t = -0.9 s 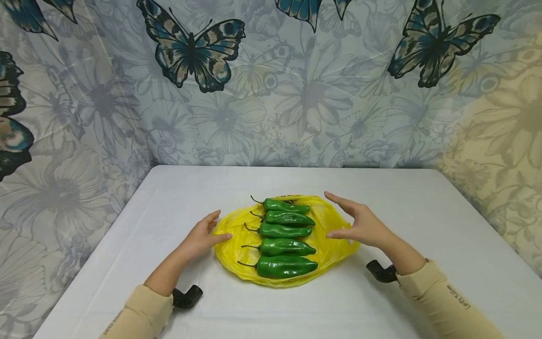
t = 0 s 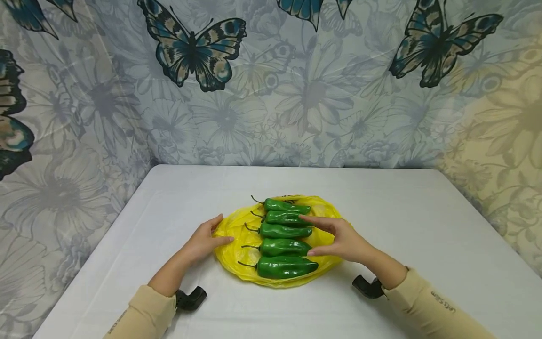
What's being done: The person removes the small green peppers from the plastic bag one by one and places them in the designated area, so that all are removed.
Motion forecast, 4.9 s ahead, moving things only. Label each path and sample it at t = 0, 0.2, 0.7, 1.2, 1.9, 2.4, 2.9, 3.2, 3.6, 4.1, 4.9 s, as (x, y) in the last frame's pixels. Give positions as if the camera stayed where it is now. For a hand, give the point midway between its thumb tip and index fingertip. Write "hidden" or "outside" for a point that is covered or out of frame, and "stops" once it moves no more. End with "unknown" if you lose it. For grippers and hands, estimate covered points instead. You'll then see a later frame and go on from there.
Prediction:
right hand: (312, 236) (306, 242) (297, 252) (296, 255) (293, 259) (293, 263) (293, 268) (293, 270) (293, 271) (293, 270) (293, 265)

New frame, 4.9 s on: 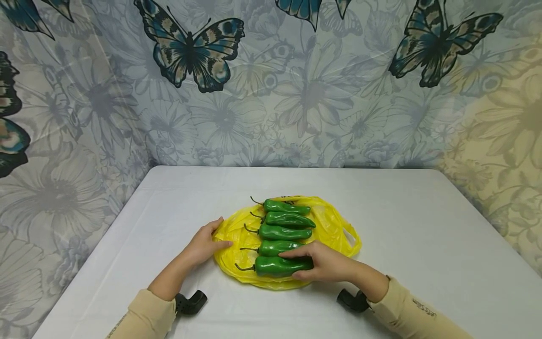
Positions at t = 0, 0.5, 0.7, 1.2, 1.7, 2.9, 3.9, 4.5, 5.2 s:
green pepper: (282, 266) (287, 258) (293, 252) (316, 234) (340, 220) (370, 199) (372, 201) stops
right hand: (292, 268) (298, 260) (304, 255) (326, 238) (351, 224) (382, 202) stops

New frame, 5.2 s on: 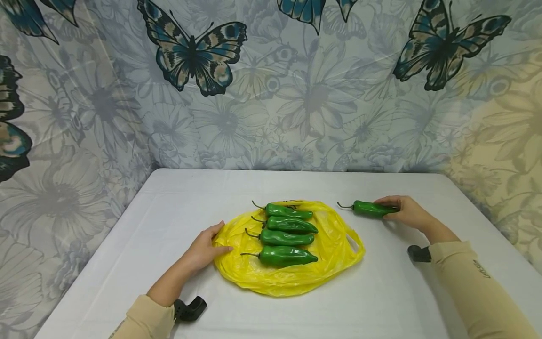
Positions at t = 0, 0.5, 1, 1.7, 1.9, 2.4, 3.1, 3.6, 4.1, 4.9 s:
right hand: (386, 210) (386, 212) (383, 212) (386, 204) (386, 201) (374, 195) (359, 194) (350, 191) (327, 199) (307, 210)

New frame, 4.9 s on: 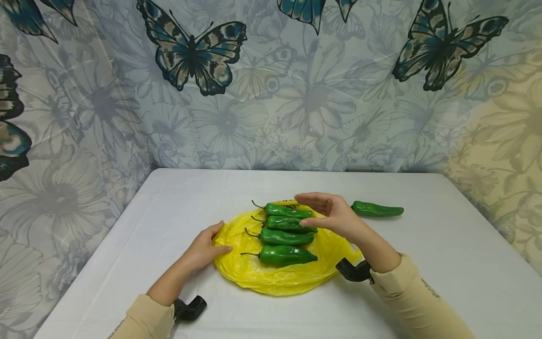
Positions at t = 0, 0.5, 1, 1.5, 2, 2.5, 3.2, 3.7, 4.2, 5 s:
right hand: (307, 210) (295, 219) (289, 226) (286, 234) (285, 242) (284, 245) (287, 247) (288, 255) (288, 263) (288, 264)

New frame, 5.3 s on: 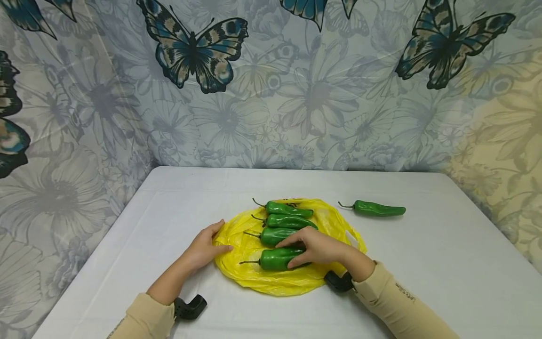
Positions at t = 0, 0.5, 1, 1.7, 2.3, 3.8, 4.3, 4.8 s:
green pepper: (286, 258) (289, 247) (301, 235) (323, 219) (359, 209) (391, 224) stops
right hand: (288, 259) (292, 248) (303, 236) (327, 220) (364, 208) (394, 225) stops

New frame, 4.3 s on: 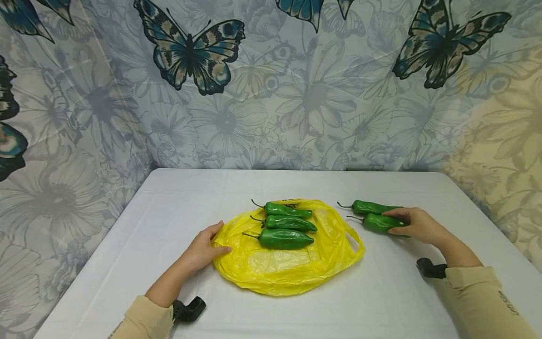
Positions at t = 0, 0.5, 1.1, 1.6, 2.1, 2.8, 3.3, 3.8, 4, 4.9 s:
right hand: (393, 225) (394, 225) (395, 220) (383, 215) (358, 207) (324, 203) (304, 216) (292, 222) (289, 225) (283, 235)

